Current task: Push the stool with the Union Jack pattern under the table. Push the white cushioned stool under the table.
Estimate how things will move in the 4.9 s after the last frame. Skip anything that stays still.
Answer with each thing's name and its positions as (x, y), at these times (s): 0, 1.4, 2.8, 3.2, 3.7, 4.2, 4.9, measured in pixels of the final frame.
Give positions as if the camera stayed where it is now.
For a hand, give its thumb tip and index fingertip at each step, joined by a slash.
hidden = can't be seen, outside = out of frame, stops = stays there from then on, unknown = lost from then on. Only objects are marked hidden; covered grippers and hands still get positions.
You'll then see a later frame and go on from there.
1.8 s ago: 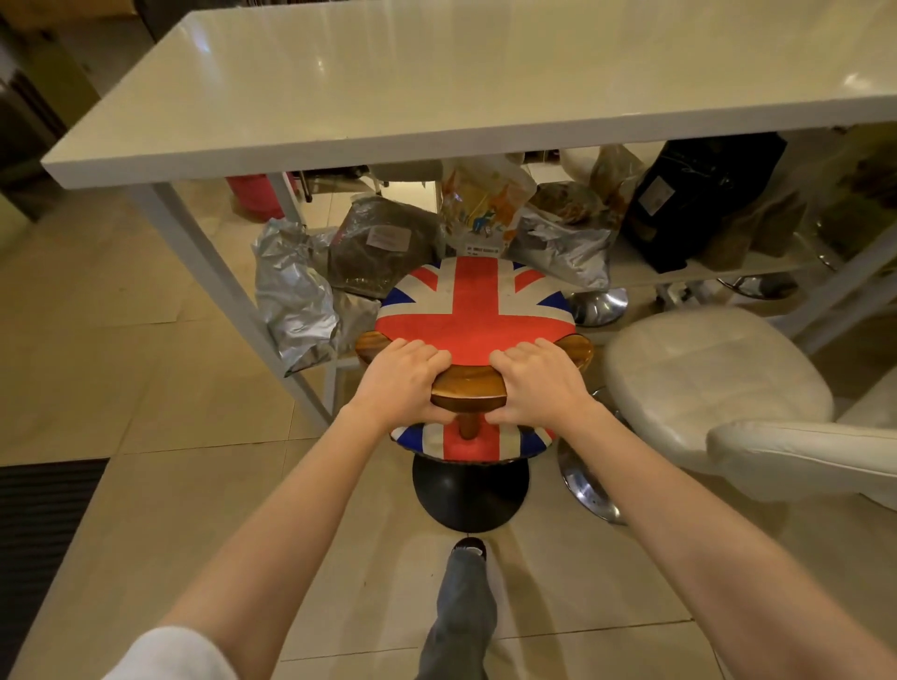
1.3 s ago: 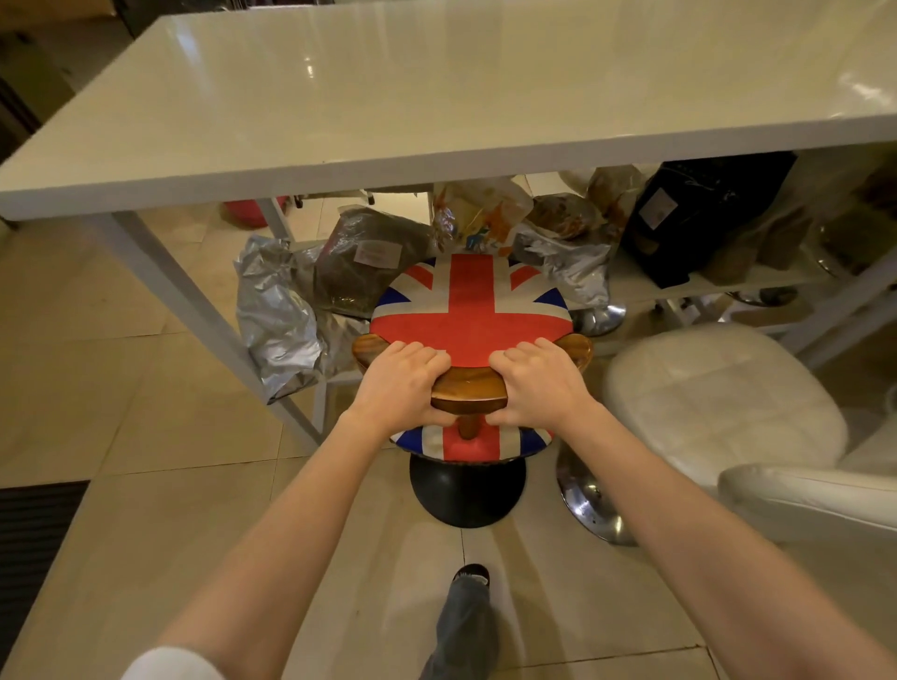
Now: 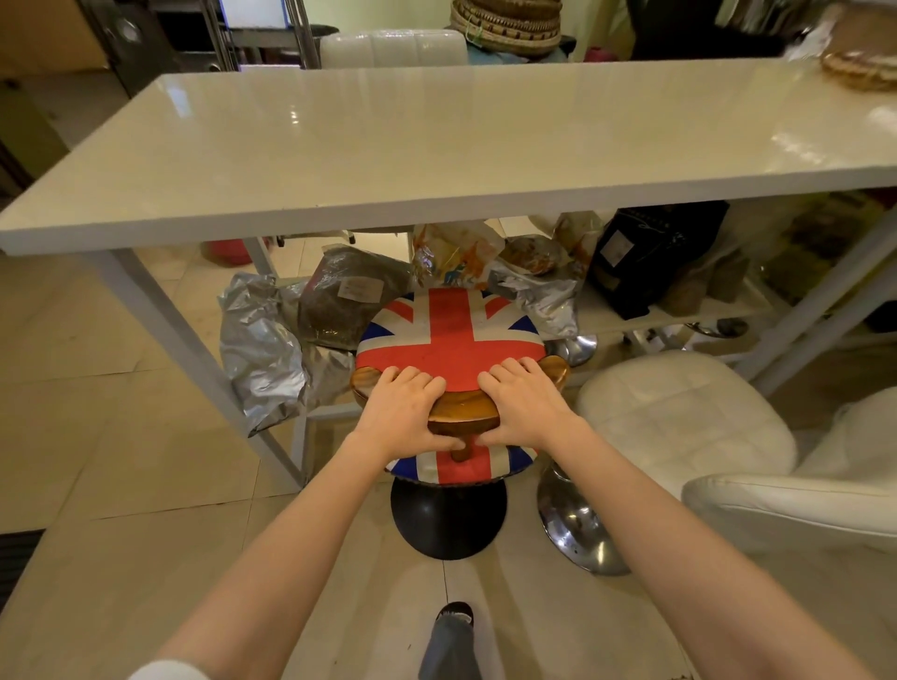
white cushioned stool: (708, 446) (708, 446) (747, 452) (755, 461) (745, 452) (748, 438) (732, 396)
left hand: (467, 441)/(445, 385) (835, 397)/(809, 255) outside outside/(885, 470) outside/(863, 466) (867, 503)/(835, 448) (798, 454)/(776, 405)
right hand: (472, 436)/(479, 384) (858, 392)/outside outside outside outside/(886, 453) outside/(864, 436) (842, 429)/(813, 389)

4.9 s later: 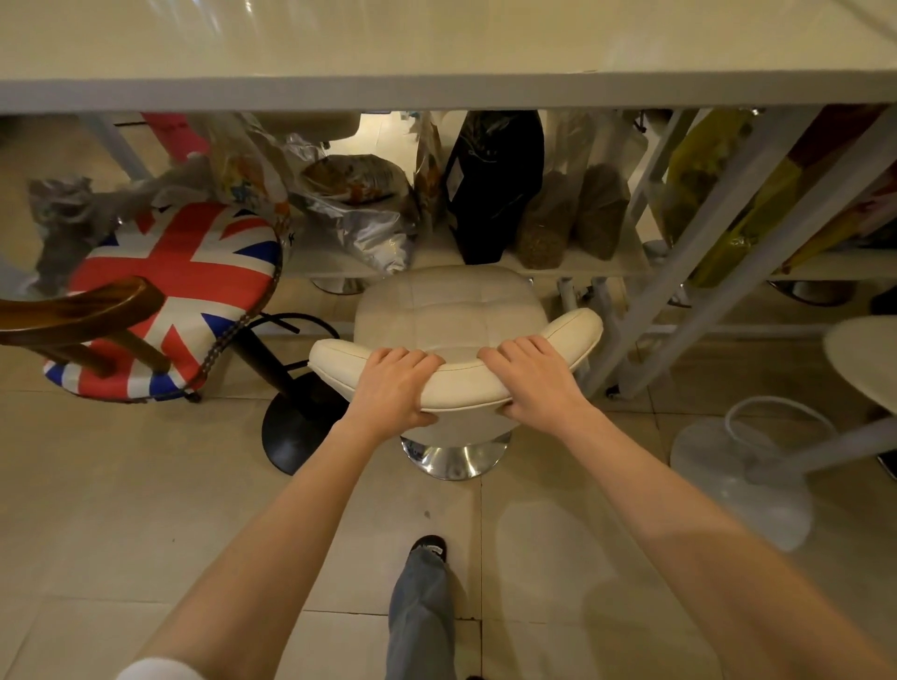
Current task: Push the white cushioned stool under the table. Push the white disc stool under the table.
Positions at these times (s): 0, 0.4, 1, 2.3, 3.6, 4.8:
white cushioned stool: (454, 356) (450, 358) (450, 359) (488, 336) stops
white disc stool: (866, 365) (866, 365) (866, 365) (866, 365) (866, 365) (895, 395)
left hand: (434, 425)/(435, 370) (420, 424)/(425, 367) (416, 423)/(422, 366) outside outside outside
right hand: (502, 408)/(487, 358) (485, 413)/(470, 363) (478, 411)/(462, 357) outside outside outside

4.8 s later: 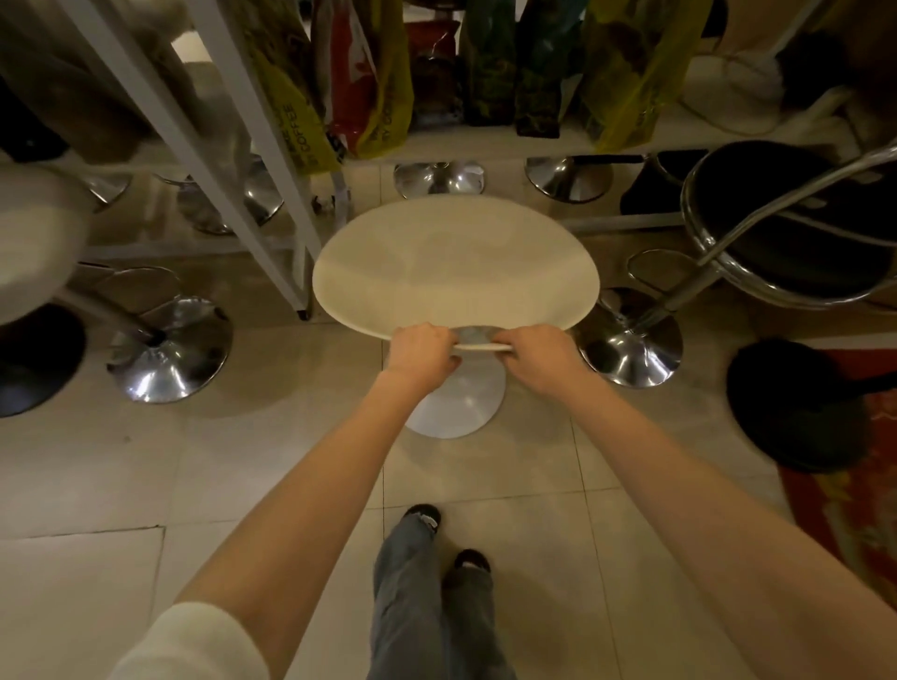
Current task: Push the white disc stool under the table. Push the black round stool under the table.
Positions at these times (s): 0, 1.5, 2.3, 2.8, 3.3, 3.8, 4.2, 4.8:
white disc stool: (455, 273) (449, 208) (451, 200) (434, 198) stops
left hand: (456, 352)/(447, 343) (441, 242)/(440, 251) (449, 246)/(440, 237) (536, 140)/(513, 115) outside outside outside outside
right hand: (500, 346)/(494, 344) (499, 289)/(494, 266) (474, 239)/(476, 234) (554, 149)/(567, 143) outside outside outside outside

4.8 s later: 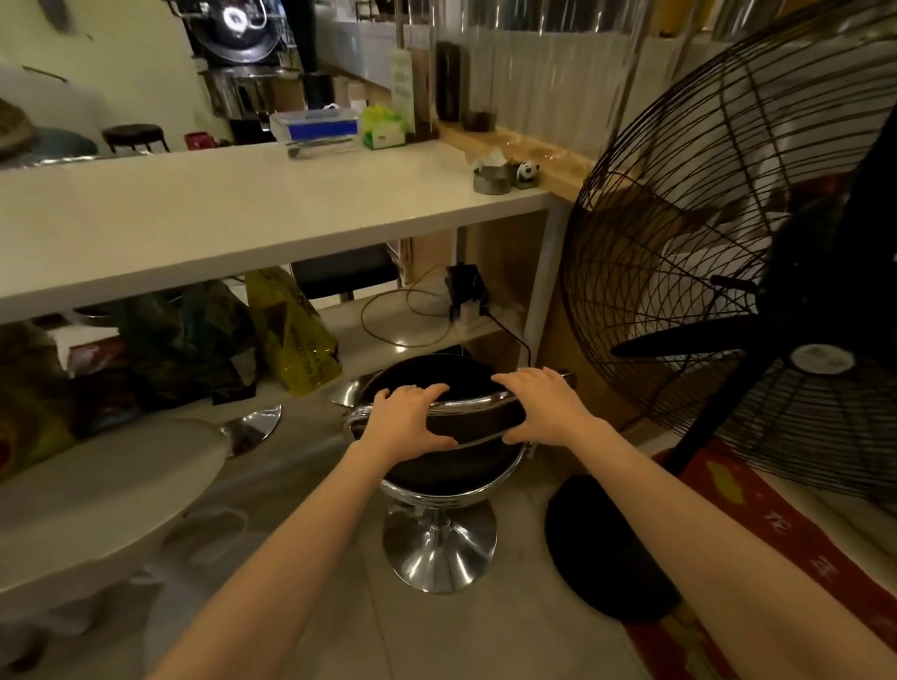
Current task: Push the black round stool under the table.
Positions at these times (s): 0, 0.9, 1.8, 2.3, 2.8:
black round stool with chrome backrest: (448, 425) (440, 425) (430, 402) stops
left hand: (456, 437)/(445, 378) (416, 438)/(416, 413) (406, 396)/(414, 375) (440, 399)/(436, 379) (443, 390)/(444, 375)
right hand: (499, 436)/(490, 368) (501, 414)/(497, 389) (489, 379)/(485, 356) (497, 355)/(487, 341) (499, 351)/(487, 336)

